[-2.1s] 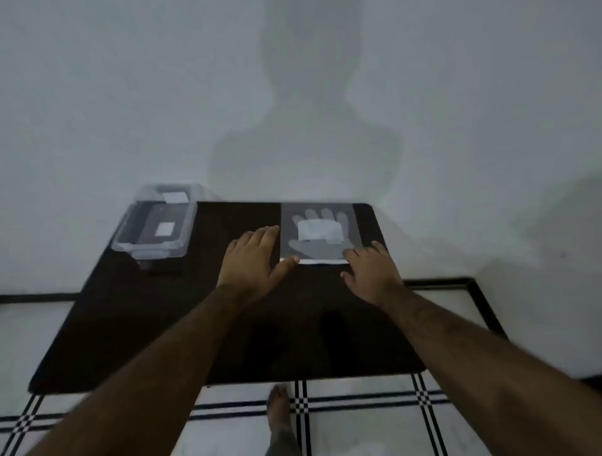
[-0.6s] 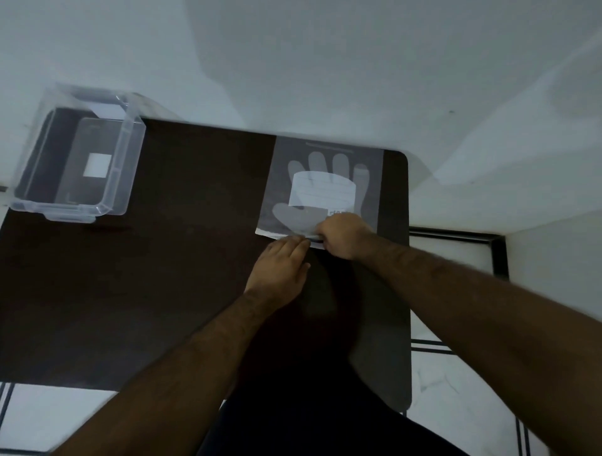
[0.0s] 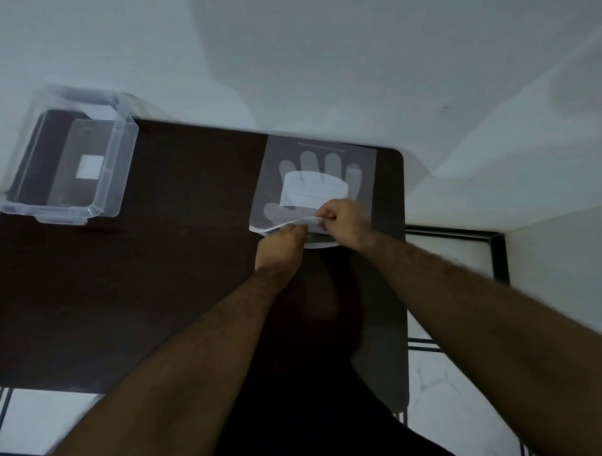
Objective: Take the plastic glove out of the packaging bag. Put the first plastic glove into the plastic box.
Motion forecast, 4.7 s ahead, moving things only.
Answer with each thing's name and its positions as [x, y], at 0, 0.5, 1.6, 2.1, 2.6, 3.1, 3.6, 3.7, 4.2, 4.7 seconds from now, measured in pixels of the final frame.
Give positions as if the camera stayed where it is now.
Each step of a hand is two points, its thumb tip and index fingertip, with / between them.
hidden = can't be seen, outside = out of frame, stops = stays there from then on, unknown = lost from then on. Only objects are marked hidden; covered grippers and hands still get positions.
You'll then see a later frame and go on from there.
clear plastic glove: [314, 196] [311, 198] [310, 231] [303, 262] [289, 295] [263, 317] [255, 315] [254, 317] [258, 323] [258, 324]
clear plastic glove: [314, 196] [311, 198] [310, 231] [303, 262] [289, 295] [263, 317] [255, 315] [254, 317] [258, 323] [256, 326]
left hand: [300, 237]/[302, 233] [304, 243]/[306, 225] [297, 268]/[299, 269] [282, 302]/[282, 307] [269, 336]/[266, 341] [241, 367]/[245, 367] [208, 387]/[218, 371] [202, 385]/[210, 371] [178, 373]/[185, 363] [215, 372]/[215, 364]
right hand: [324, 219]/[318, 218] [324, 224]/[314, 219] [321, 213]/[325, 185] [317, 214]/[322, 188] [296, 250]/[295, 219] [274, 305]/[272, 272] [241, 377]/[251, 349] [235, 378]/[246, 352] [213, 371]/[215, 365] [224, 371]/[228, 356]

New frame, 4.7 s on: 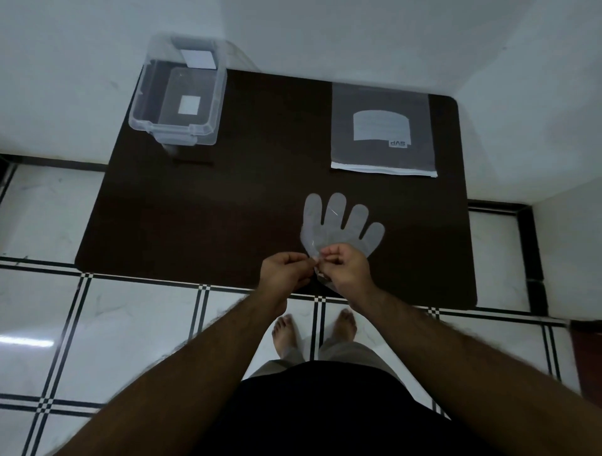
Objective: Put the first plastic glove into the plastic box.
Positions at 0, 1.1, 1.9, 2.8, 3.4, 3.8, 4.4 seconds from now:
clear plastic glove: [339, 237] [336, 241] [332, 240] [333, 240] [332, 240] [348, 238] [366, 226]
clear plastic glove: [337, 239] [332, 243] [324, 243] [324, 244] [321, 247] stops
left hand: [314, 261]/[310, 260] [303, 257]/[304, 257] [308, 272]/[308, 260] [318, 268]/[308, 253] [319, 281]/[314, 244] [319, 278]/[313, 256] [342, 271]/[346, 242]
right hand: [319, 264]/[322, 252] [332, 255]/[328, 253] [333, 262]/[331, 256] [333, 261]/[331, 256] [344, 256]/[343, 247] [367, 240]/[368, 230] [392, 227]/[394, 216]

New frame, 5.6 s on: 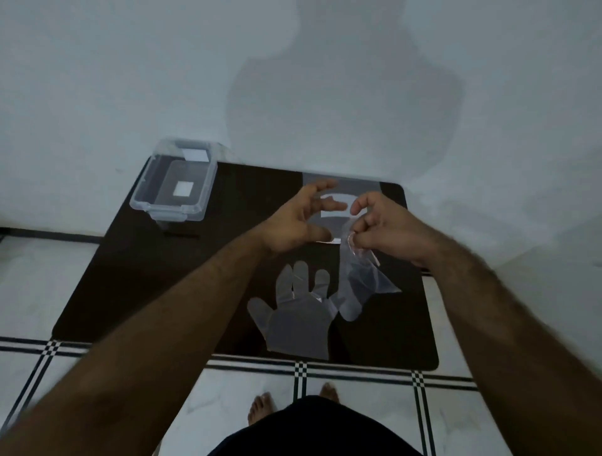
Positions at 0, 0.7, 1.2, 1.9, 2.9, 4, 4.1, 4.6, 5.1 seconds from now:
clear plastic glove: [360, 273] [340, 207] [326, 167] [210, 137] [155, 117] [181, 184] stops
left hand: [330, 241]/[332, 191] [322, 168]/[320, 175] [305, 143]/[305, 129] [180, 111]/[173, 115] [127, 142]/[124, 137] [153, 197]/[154, 196] [156, 198]/[154, 198] [152, 201]/[146, 195] [162, 194]/[165, 192]
right hand: [353, 243]/[349, 215] [352, 205]/[351, 176] [346, 155]/[345, 149] [232, 109]/[237, 109] [171, 126]/[175, 127] [192, 206]/[193, 204] [193, 204]/[194, 204] [179, 199]/[180, 192] [184, 201]/[182, 190]

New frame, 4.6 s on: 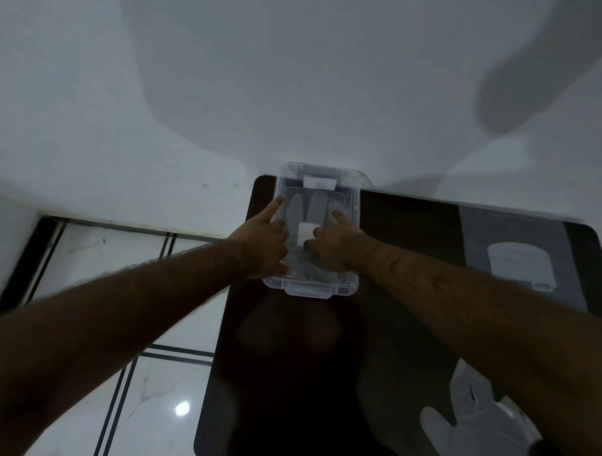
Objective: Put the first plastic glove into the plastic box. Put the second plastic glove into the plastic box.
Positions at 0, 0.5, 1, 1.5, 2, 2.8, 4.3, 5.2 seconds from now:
clear plastic glove: [481, 421] [481, 421] [481, 421] [481, 421] [481, 421] [466, 419] [389, 277] [327, 155]
left hand: [287, 272]/[269, 253] [291, 253]/[289, 243] [290, 230]/[295, 215] [308, 265]/[297, 259] [454, 419]/[445, 405] outside [360, 284]/[363, 278] [277, 125]/[275, 120]
right hand: [314, 260]/[306, 242] [320, 264]/[307, 238] [332, 249]/[322, 226] [353, 261]/[342, 241] [475, 415]/[453, 384] outside [469, 273]/[461, 269] [395, 141]/[391, 140]

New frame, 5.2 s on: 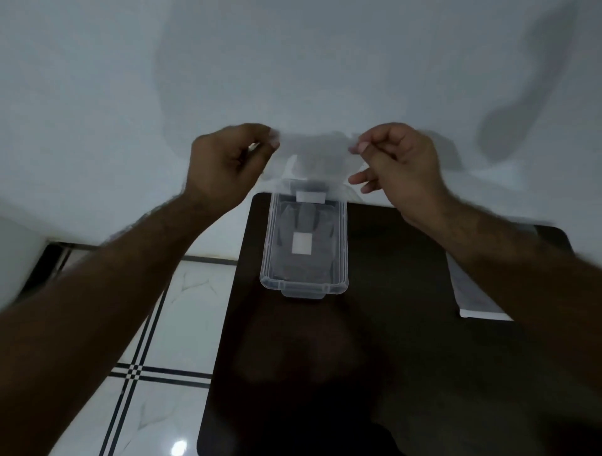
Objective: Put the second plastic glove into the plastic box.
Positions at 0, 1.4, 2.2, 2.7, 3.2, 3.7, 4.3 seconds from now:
clear plastic glove: [312, 165] [305, 237] [305, 241] [305, 243] stops
left hand: [269, 137]/[267, 134] [280, 254]/[286, 252] [290, 264]/[283, 261] [291, 279]/[283, 264] [301, 244]/[286, 232] [283, 226]/[276, 231] [289, 231]/[284, 221]
right hand: [363, 147]/[360, 147] [332, 259]/[323, 257] [325, 252]/[319, 258] [318, 264]/[307, 244] [313, 257]/[308, 236] [321, 256]/[305, 234] [321, 256]/[306, 235]

